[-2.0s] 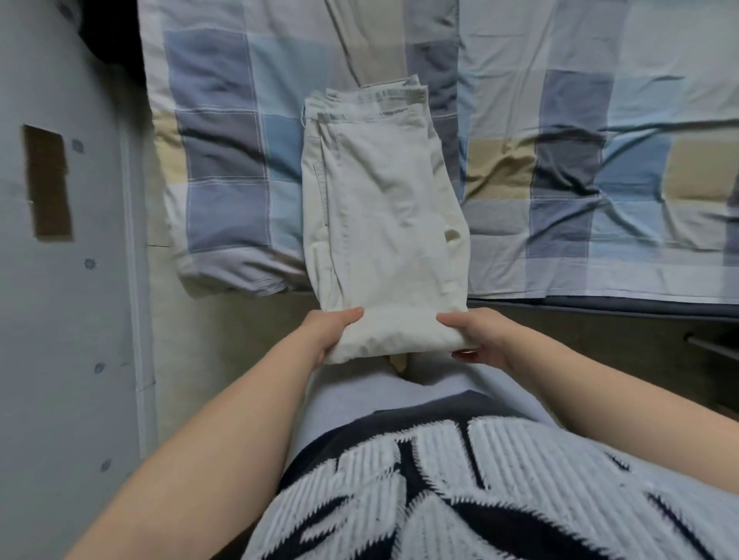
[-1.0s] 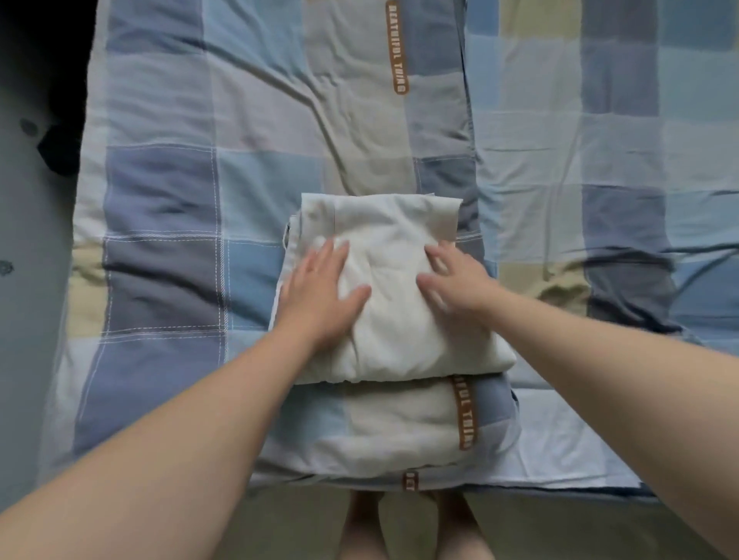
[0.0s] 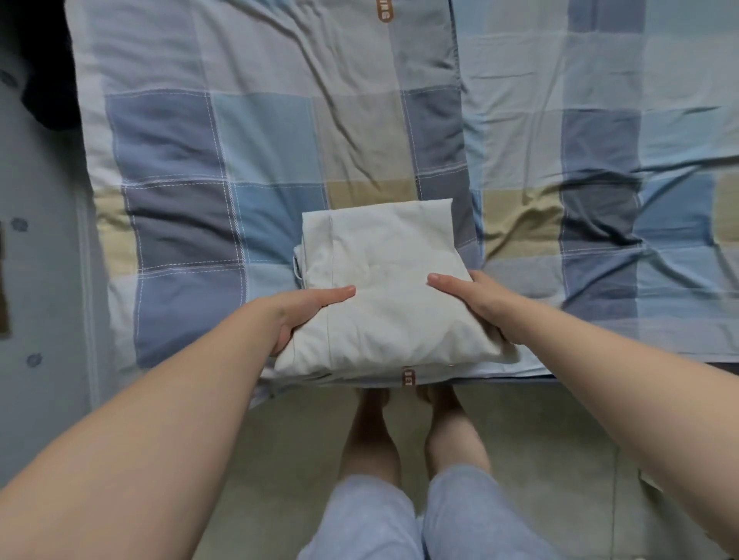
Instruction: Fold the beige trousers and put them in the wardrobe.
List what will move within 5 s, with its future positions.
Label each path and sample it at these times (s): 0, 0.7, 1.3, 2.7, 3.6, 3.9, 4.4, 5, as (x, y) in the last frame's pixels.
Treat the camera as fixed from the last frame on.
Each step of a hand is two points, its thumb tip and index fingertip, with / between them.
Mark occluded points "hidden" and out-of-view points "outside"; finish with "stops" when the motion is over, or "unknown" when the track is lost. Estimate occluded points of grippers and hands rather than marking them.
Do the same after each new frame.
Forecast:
beige trousers: (387, 289) (481, 403) hidden outside outside outside outside outside
left hand: (359, 294)/(356, 325) (403, 417)/(372, 369) unknown
right hand: (427, 278)/(439, 285) (580, 491)/(577, 425) unknown

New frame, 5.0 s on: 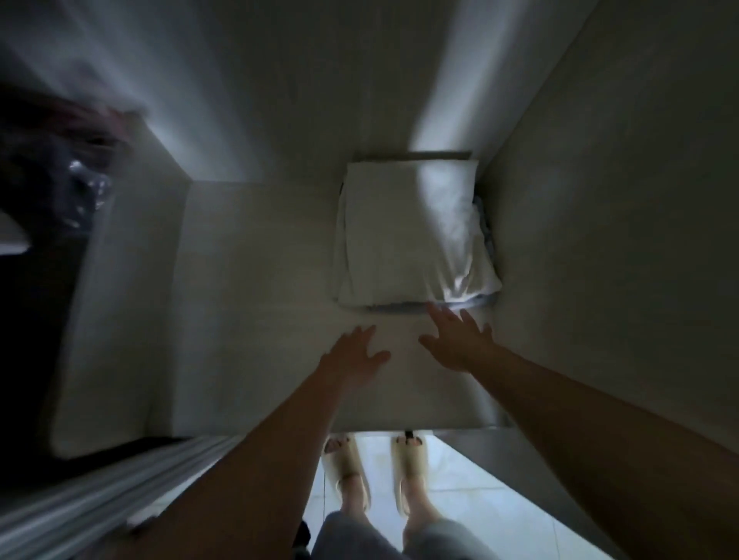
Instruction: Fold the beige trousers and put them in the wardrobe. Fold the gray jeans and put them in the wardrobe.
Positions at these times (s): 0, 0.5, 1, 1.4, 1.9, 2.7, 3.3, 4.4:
left hand: (385, 350)/(369, 321) (340, 442)/(308, 392) outside outside unknown
right hand: (419, 334)/(430, 301) (394, 434)/(397, 372) outside outside outside unknown

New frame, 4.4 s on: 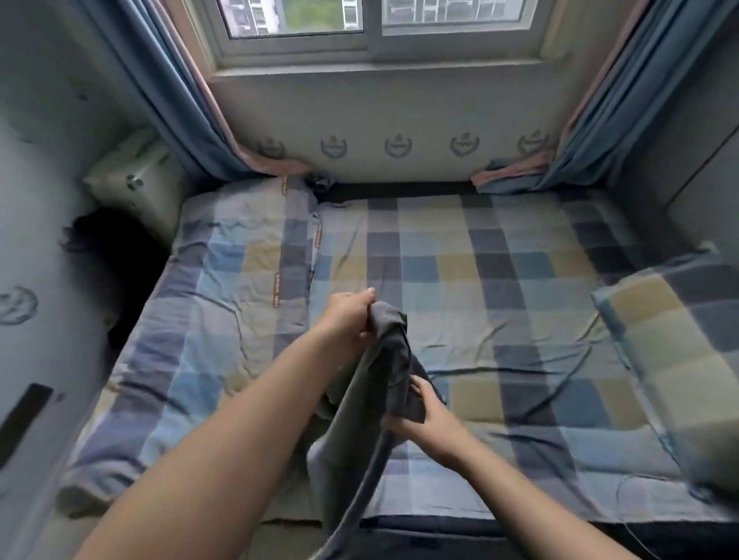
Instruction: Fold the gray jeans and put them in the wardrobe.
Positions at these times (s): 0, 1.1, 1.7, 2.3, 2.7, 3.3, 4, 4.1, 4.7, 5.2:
gray jeans: (364, 416) (401, 354) (359, 365) (355, 351) (384, 345) (347, 399) (400, 385) (401, 380) (358, 395) (372, 373)
left hand: (373, 293)/(371, 305) (387, 356)/(347, 322) (312, 284)/(331, 292) (279, 279)/(275, 269) (359, 354)/(342, 329) (312, 298)/(321, 309) (333, 323)/(323, 318) (365, 364)/(349, 356) (288, 329)/(303, 338) (350, 355)/(339, 330)
right hand: (381, 423)/(397, 381) (418, 274)/(403, 274) (360, 345)/(377, 293) (358, 319)/(366, 333) (356, 252)/(349, 258) (349, 403)/(370, 373) (381, 298)/(371, 298) (385, 277)/(377, 272) (327, 418)/(334, 352) (361, 279)/(354, 287)

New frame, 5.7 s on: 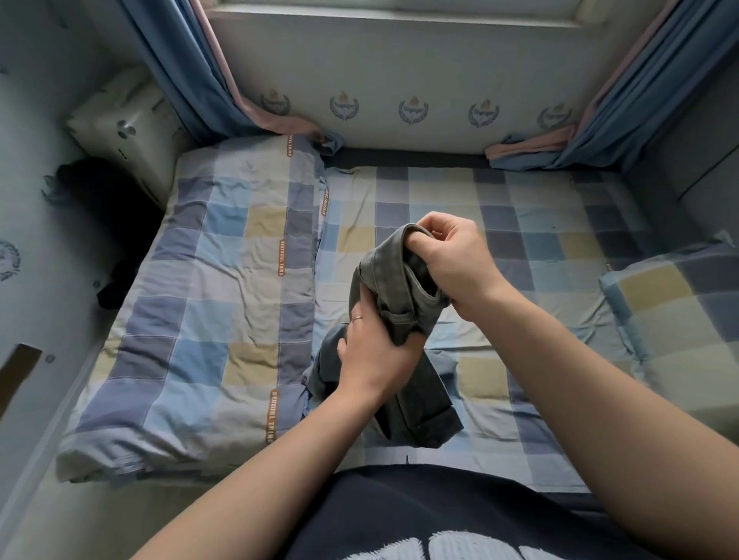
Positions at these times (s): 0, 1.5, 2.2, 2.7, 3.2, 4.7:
gray jeans: (398, 335) (352, 392) (387, 386) (371, 363) (369, 381) (373, 146)
left hand: (420, 326)/(384, 280) (352, 320)/(362, 314) (317, 330)/(337, 320) (243, 331)/(250, 327) (237, 381)/(249, 368) outside
right hand: (407, 236)/(408, 246) (360, 345)/(361, 342) (453, 347)/(441, 340) (513, 327)/(497, 322) (518, 347)/(495, 329) outside

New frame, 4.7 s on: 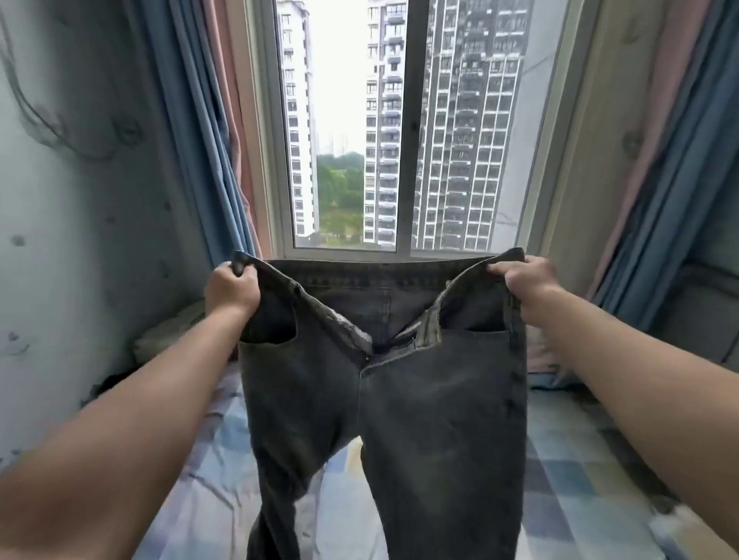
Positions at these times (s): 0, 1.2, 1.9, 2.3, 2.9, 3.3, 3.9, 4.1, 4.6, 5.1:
gray jeans: (387, 404) (380, 258) (388, 262) (368, 269) (339, 258) (283, 335) (260, 516) (272, 509) (278, 512) (290, 538)
left hand: (248, 267)/(250, 278) (353, 79)/(367, 94) (367, 128)/(361, 115) (323, 141)/(322, 137) (228, 24)/(216, 34) unknown
right hand: (484, 272)/(489, 270) (409, 75)/(413, 93) (447, 111)/(487, 94) (434, 135)/(434, 138) outside unknown

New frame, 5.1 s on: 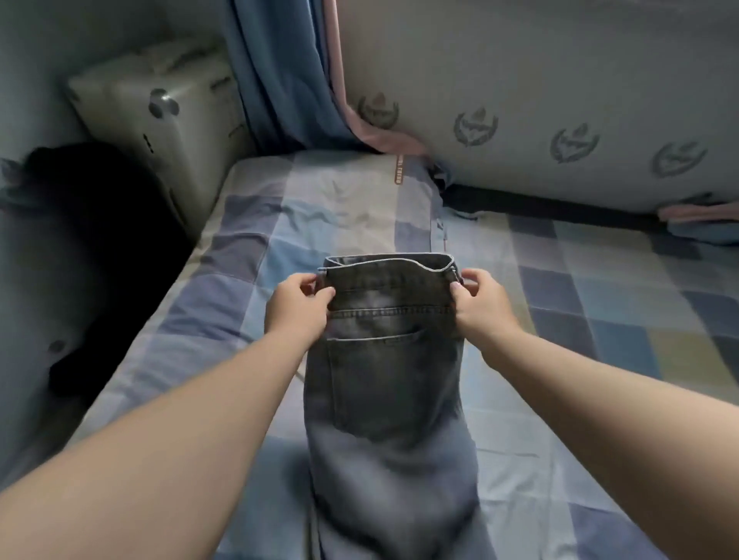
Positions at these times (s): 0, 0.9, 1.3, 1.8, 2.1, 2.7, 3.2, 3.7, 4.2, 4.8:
gray jeans: (390, 421) (389, 513) (389, 513) outside outside outside outside outside outside outside
left hand: (334, 288)/(326, 284) outside outside outside outside unknown
right hand: (453, 282)/(452, 280) outside outside outside outside unknown

